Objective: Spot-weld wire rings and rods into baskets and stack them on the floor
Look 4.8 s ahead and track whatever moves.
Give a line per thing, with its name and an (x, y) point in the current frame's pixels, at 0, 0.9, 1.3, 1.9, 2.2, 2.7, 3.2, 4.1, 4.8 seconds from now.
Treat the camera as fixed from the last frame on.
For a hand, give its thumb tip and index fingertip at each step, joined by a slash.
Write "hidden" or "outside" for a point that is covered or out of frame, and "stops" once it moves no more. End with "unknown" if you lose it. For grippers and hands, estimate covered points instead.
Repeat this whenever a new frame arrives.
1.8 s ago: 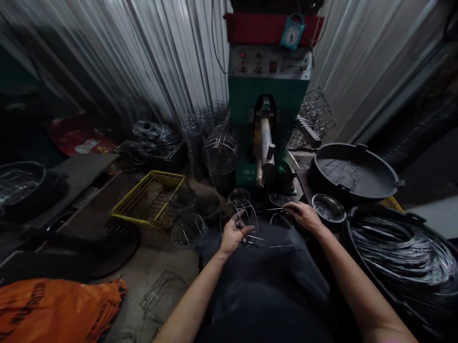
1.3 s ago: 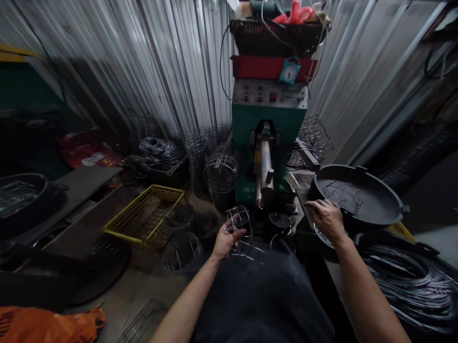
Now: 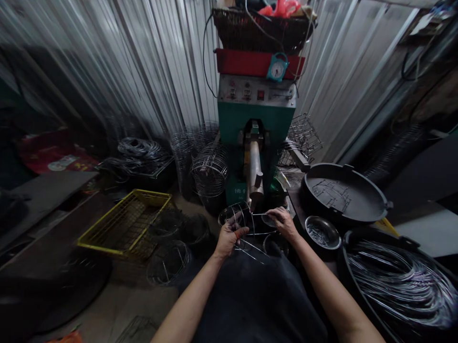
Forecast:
round wire basket: (241, 227) (241, 227) (243, 227) (242, 229) (241, 229) (242, 227) (242, 224) (242, 226) (242, 253)
U-shaped wire handle: (263, 215) (263, 213) (263, 214) (264, 222) (265, 214) (264, 213) (263, 208) (264, 213) (273, 223)
left hand: (247, 228)/(241, 212) (247, 225)/(241, 211) (247, 225)/(241, 211) (245, 223)/(241, 211) (243, 222)/(239, 210) (244, 218)/(240, 211) (244, 215)/(241, 208) (245, 213)/(242, 207) (224, 236)/(226, 235)
right hand: (269, 214)/(266, 215) (268, 213)/(264, 214) (268, 213)/(264, 214) (258, 236)/(254, 235) (270, 223)/(268, 221) (269, 219)/(266, 219) (268, 215)/(265, 215) (267, 213)/(265, 213) (295, 255)/(289, 252)

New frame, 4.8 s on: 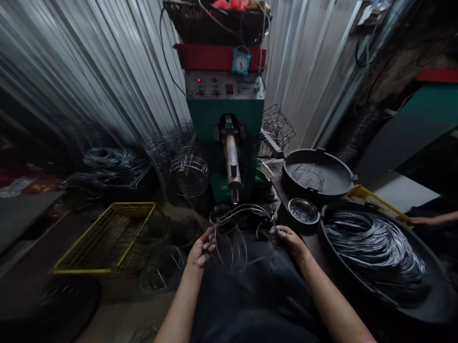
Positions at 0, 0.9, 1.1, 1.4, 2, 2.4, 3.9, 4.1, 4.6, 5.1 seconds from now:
round wire basket: (230, 240) (231, 273) (222, 268) (216, 267) (222, 270) (220, 262) (225, 224) (221, 224) (223, 219) (226, 216)
U-shaped wire handle: (255, 209) (250, 234) (245, 237) (244, 243) (247, 245) (243, 241) (245, 208) (243, 207) (244, 203) (244, 202)
left hand: (212, 229)/(214, 227) (223, 282)/(226, 264) (221, 272)/(222, 263) (216, 269)/(215, 262) (227, 271)/(224, 258) (222, 255)/(221, 247) (223, 217)/(223, 215) (219, 216)/(219, 214) (220, 211)/(221, 208) (225, 202)/(225, 200)
right hand: (277, 232)/(272, 231) (264, 216)/(266, 220) (260, 219)/(260, 226) (261, 226)/(262, 232) (259, 236)/(261, 237) (246, 250)/(247, 248) (244, 213)/(249, 214) (243, 212)/(248, 213) (249, 204)/(253, 205) (245, 203)/(250, 205)

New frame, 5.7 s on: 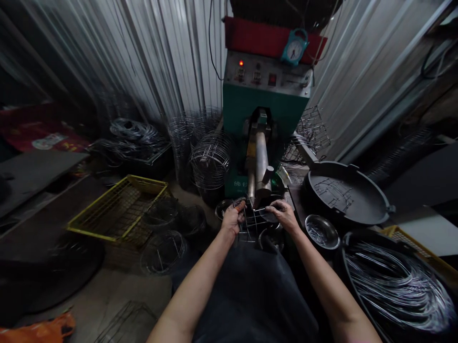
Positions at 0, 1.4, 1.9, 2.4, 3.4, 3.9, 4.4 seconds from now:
left hand: (246, 201)/(244, 201) (248, 211)/(246, 205) (249, 215)/(247, 209) (248, 211)/(246, 206) stops
right hand: (267, 206)/(270, 209) (269, 205)/(270, 208) (267, 209)/(269, 212) (265, 208)/(267, 211) (265, 206)/(268, 209) (276, 211)/(277, 206) (273, 219)/(275, 219)

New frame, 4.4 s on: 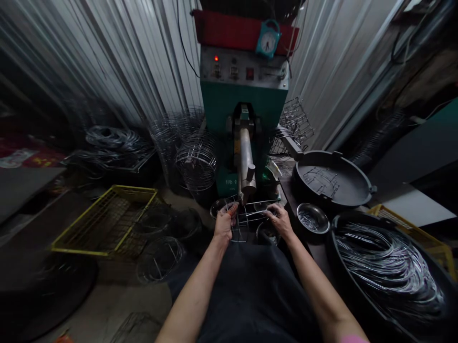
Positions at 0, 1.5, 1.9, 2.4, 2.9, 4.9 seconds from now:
round wire basket: (237, 218) (235, 222) (228, 264) (227, 262) (229, 270) (235, 289)
U-shaped wire handle: (261, 208) (263, 203) (258, 244) (253, 236) (253, 232) (239, 247)
left hand: (239, 204)/(238, 204) (232, 206)/(232, 207) (212, 239)/(216, 242) (202, 254)/(210, 251) (207, 255)/(214, 256) (235, 236)/(233, 245)
right hand: (264, 211)/(266, 210) (271, 209)/(273, 196) (277, 253)/(276, 252) (254, 224)/(254, 221) (241, 243)/(244, 234) (257, 260)/(254, 256)

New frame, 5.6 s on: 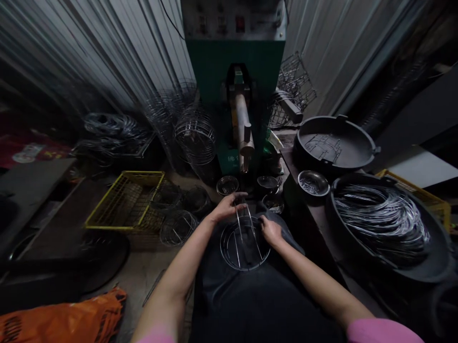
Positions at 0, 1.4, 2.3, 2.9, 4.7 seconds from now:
round wire basket: (245, 243) (245, 243) (243, 247) (248, 256) (245, 273)
U-shaped wire handle: (244, 215) (241, 213) (239, 213) (244, 209) (239, 204)
left hand: (247, 206)/(247, 196) (225, 231)/(238, 224) (232, 231)/(236, 223) (232, 255)/(235, 255) (226, 212)/(229, 201)
right hand: (262, 224)/(260, 220) (261, 220)/(260, 218) (241, 255)/(237, 239) (247, 215)/(232, 224) unknown

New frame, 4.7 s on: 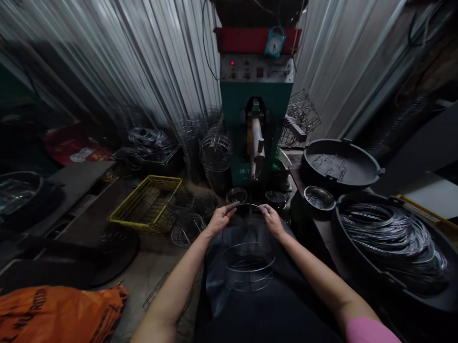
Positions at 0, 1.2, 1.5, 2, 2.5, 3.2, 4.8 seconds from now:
round wire basket: (249, 267) (255, 255) (261, 238) (260, 234) (260, 233) (259, 232) (250, 234)
U-shaped wire handle: (248, 205) (252, 195) (257, 183) (257, 180) (257, 179) (256, 180) (264, 182)
left hand: (237, 210)/(240, 202) (239, 200)/(248, 194) (248, 186)/(254, 184) (248, 182)/(253, 181) (247, 181)/(252, 181) (248, 181)/(251, 180) (224, 228)/(229, 225)

